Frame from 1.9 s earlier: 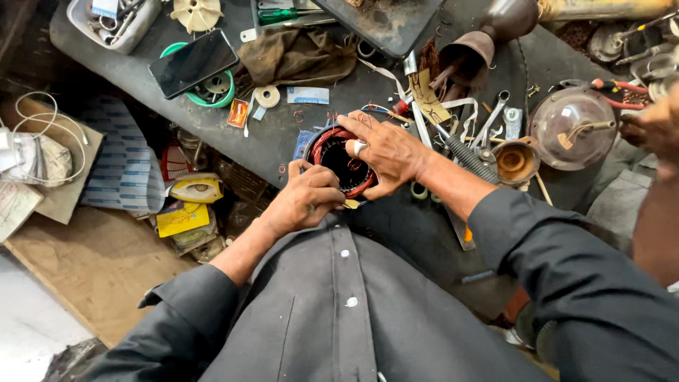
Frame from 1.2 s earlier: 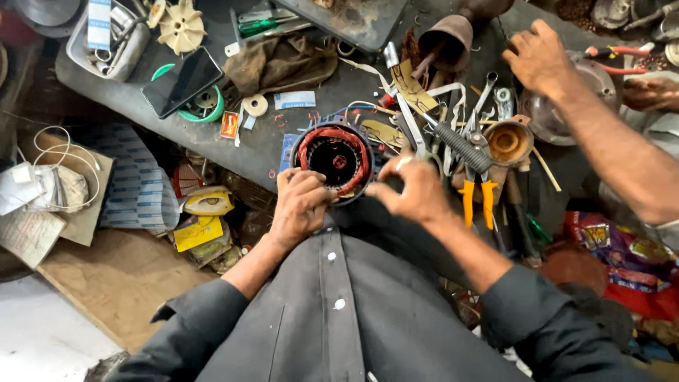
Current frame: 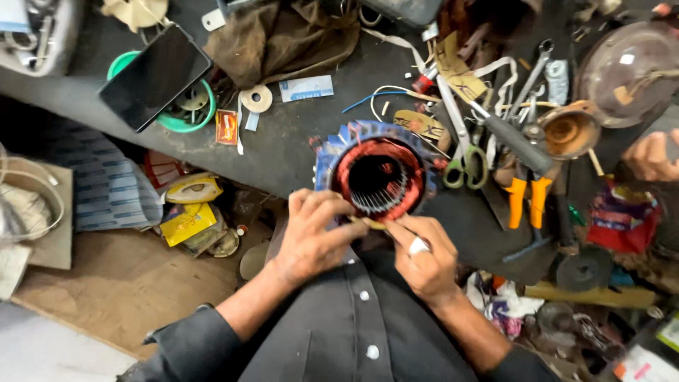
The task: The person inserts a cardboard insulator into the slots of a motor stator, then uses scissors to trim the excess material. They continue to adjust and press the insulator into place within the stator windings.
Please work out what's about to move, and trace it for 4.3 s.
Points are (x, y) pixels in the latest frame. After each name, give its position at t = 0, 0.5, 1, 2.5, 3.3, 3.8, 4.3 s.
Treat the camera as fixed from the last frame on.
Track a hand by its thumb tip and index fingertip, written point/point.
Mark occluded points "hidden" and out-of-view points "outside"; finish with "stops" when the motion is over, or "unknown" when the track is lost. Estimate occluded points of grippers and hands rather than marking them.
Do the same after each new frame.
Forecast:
blue motor stator with copper windings: (376, 175) (386, 171) (386, 166) (397, 188) (379, 176) (380, 178) (374, 174)
tan cardboard insulator strip: (372, 224) (385, 224) (388, 220) (374, 230) (367, 239) (391, 249) (391, 235)
left hand: (347, 237)/(366, 224) (356, 248)/(378, 226) (353, 241)/(374, 226) (367, 220)/(407, 207) (389, 193)/(400, 196) stops
right hand: (394, 230)/(389, 219) (403, 231)/(398, 221) (415, 233)/(426, 225) (373, 243)/(376, 235) (373, 249)/(381, 243) (403, 262)/(413, 241) (409, 239)/(415, 227)

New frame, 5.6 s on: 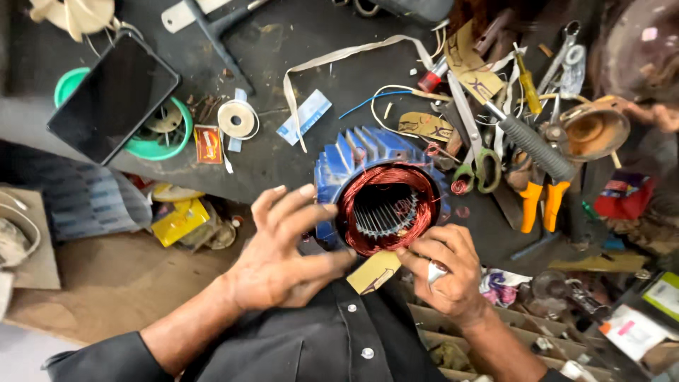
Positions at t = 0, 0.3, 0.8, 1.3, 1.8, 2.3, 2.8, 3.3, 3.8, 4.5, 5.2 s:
blue motor stator with copper windings: (382, 195) (383, 194) (377, 196) (372, 212) (356, 207) (346, 191) (348, 179) (353, 180) (356, 192) (372, 213) (391, 215)
tan cardboard insulator strip: (375, 272) (388, 270) (384, 263) (378, 251) (374, 251) (375, 248) (385, 243) (384, 242) (382, 234) (381, 248) (457, 197)
left hand: (331, 274)/(345, 260) (353, 281)/(370, 275) (353, 257)/(365, 240) (367, 271)/(382, 263) (361, 272)/(372, 270) (364, 265)/(369, 262) (371, 263)/(372, 253) (365, 265)/(369, 255) (363, 270)/(369, 267) (363, 276)/(374, 274) (403, 247)/(372, 202)
right hand: (411, 266)/(400, 252) (421, 261)/(406, 252) (418, 249)/(420, 235) (422, 235)/(431, 217) (403, 224)/(373, 228) (402, 236)/(399, 227) (405, 245)/(401, 251) (399, 253)/(398, 259) (384, 266)/(382, 270) (413, 236)/(395, 231) (471, 215)/(473, 197)

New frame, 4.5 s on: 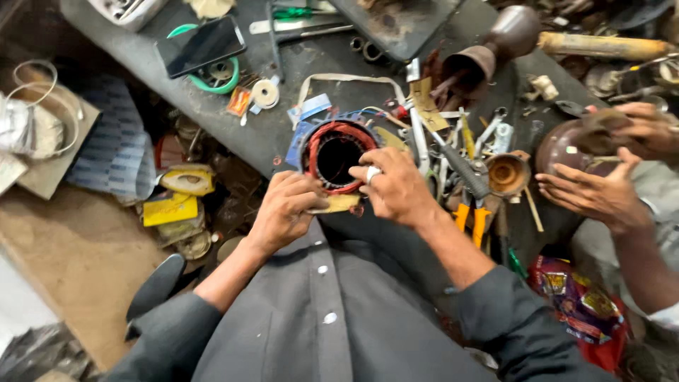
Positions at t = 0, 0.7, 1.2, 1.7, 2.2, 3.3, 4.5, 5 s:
blue motor stator with copper windings: (339, 155) (354, 165) (356, 161) (350, 158) (350, 157) (352, 160) (351, 157) (349, 152)
tan cardboard insulator strip: (336, 204) (426, 229) (388, 246) stops
left hand: (314, 210)/(323, 206) (354, 206)/(342, 140) (359, 196)/(356, 113) (357, 186)/(356, 112) (357, 185)/(360, 116) (354, 190)/(359, 120) (352, 185)/(362, 116) (351, 182)/(360, 114)
right hand: (364, 195)/(351, 174) (421, 239)/(426, 225) (405, 210)/(421, 184) (365, 178)/(351, 119) (367, 181)/(360, 126) (363, 214)/(365, 187) (361, 198)/(362, 186) (358, 198)/(363, 179)

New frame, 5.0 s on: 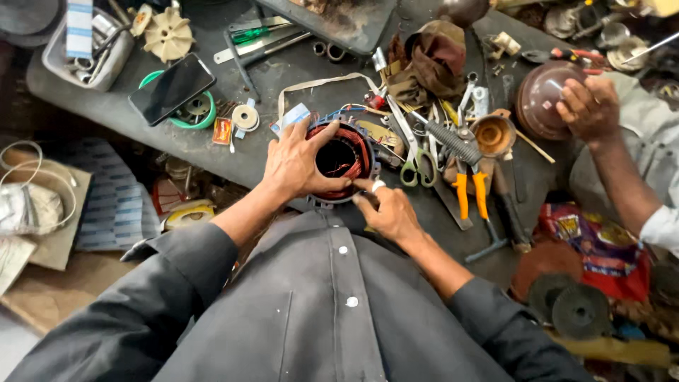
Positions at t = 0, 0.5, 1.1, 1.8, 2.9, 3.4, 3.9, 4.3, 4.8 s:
blue motor stator with copper windings: (335, 159) (338, 161) (333, 168) (334, 167) (332, 165) (321, 156) stops
tan cardboard insulator strip: (397, 235) (397, 235) (397, 235) (397, 235) (381, 229) (405, 207) (339, 207) (342, 209) (320, 190)
left hand: (345, 186)/(335, 122) (347, 191)/(335, 126) (342, 193)/(331, 130) (323, 195)/(319, 189) (345, 200)/(350, 193) (335, 222)/(339, 203) (314, 211)/(321, 196) (339, 168)/(341, 162) (334, 170)/(336, 163)
right hand: (357, 199)/(356, 181) (366, 208)/(355, 190) (361, 218)/(348, 197) (374, 198)/(370, 187) (397, 226)/(386, 209) (418, 214)/(415, 205) (378, 220)/(365, 211) (379, 218)/(366, 210) (353, 204)/(342, 191)

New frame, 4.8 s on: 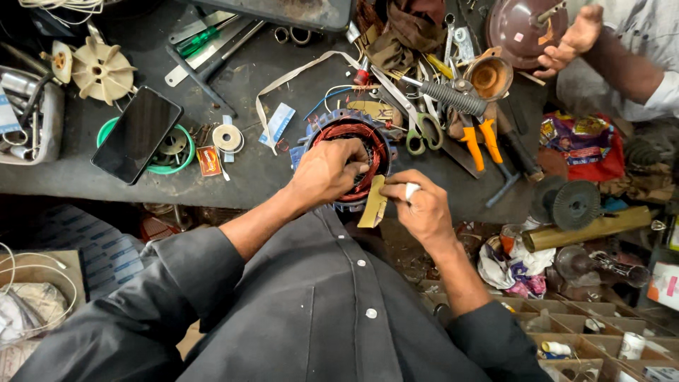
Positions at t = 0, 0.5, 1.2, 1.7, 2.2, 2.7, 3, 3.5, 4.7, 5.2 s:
tan cardboard insulator strip: (373, 202) (345, 198) (344, 193) (337, 200) (350, 204) (353, 199) (352, 197) (364, 201) (368, 199) (391, 195)
left hand: (362, 168)/(361, 159) (352, 164)/(356, 156) (328, 181)/(333, 162) (326, 180)/(329, 162) (325, 210)/(340, 194) (328, 215)/(343, 196) (336, 223)/(351, 197) (334, 226)/(354, 201) (349, 202)/(349, 196) (361, 200)/(355, 198)
right hand: (395, 196)/(383, 188) (375, 192)/(369, 185) (366, 193)/(368, 187) (356, 203)/(360, 196) (371, 200)/(368, 190) (374, 195)/(366, 189) (380, 208)/(358, 197) (379, 209)/(363, 202) (361, 196)/(358, 190) (394, 182)/(390, 175)

